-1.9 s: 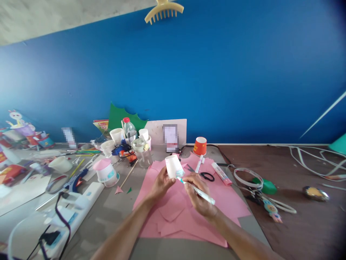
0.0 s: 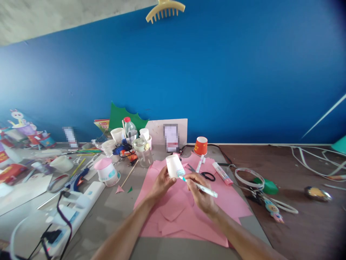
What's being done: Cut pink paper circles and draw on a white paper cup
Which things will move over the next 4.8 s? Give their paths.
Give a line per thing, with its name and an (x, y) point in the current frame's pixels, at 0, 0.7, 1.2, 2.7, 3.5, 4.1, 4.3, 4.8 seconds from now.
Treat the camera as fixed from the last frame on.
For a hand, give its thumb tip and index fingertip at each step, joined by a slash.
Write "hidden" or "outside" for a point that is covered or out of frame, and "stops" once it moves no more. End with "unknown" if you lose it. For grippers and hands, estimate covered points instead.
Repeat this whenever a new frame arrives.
white and teal marker: (201, 187) (204, 182) (206, 180) stops
right hand: (189, 180)/(185, 181) (194, 174)/(191, 179) (195, 172)/(192, 176) stops

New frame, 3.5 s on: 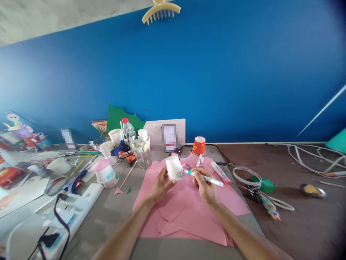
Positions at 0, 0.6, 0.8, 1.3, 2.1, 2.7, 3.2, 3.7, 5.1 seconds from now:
white and teal marker: (205, 178) (205, 179) (205, 179) (204, 179) (205, 178) (205, 178) (204, 176) (197, 180) (199, 176)
right hand: (194, 170)/(191, 174) (194, 171)/(191, 174) (195, 171)/(191, 174) (193, 172)/(190, 175) (195, 170)/(192, 174) (195, 170)/(192, 174) (197, 168)/(192, 163) (190, 174)/(187, 165) (191, 173)/(191, 163)

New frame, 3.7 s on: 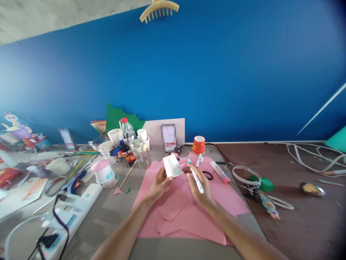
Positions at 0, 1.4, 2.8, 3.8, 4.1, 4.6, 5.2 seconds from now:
white and teal marker: (197, 180) (198, 176) (196, 179) (196, 180) (198, 178) (198, 188) (198, 188)
right hand: (189, 173)/(186, 165) (190, 173)/(190, 163) (187, 176)/(188, 164) (188, 176)/(187, 165) (193, 175)/(187, 165) (188, 179)/(186, 175) (186, 180)/(185, 182)

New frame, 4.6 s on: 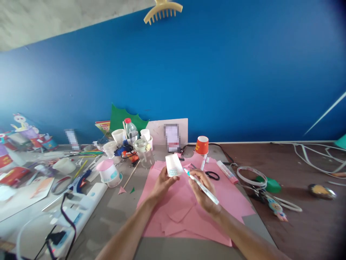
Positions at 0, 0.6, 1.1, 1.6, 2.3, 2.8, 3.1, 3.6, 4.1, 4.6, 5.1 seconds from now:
white and teal marker: (202, 187) (203, 187) (202, 186) (204, 185) (205, 183) (205, 183) (205, 182) (206, 182) (208, 181) (209, 181) (204, 180)
right hand: (191, 178)/(190, 175) (190, 179)/(189, 182) (190, 178)/(189, 181) (191, 177)/(190, 181) (193, 176)/(192, 179) (192, 176)/(192, 179) (192, 176)/(192, 179) (193, 176)/(192, 181) (194, 174)/(194, 178) (196, 171)/(195, 170) (193, 171)/(190, 164)

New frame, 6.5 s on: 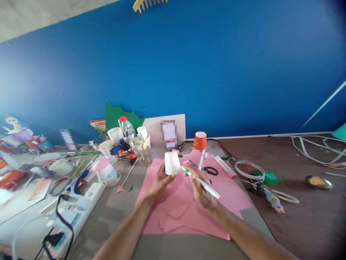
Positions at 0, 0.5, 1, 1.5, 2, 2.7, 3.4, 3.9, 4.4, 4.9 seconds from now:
right hand: (191, 175)/(183, 168) (186, 176)/(183, 174) (185, 178)/(183, 177) (185, 177)/(183, 176) (185, 177)/(183, 175) (185, 177)/(183, 177) (185, 176)/(183, 177) stops

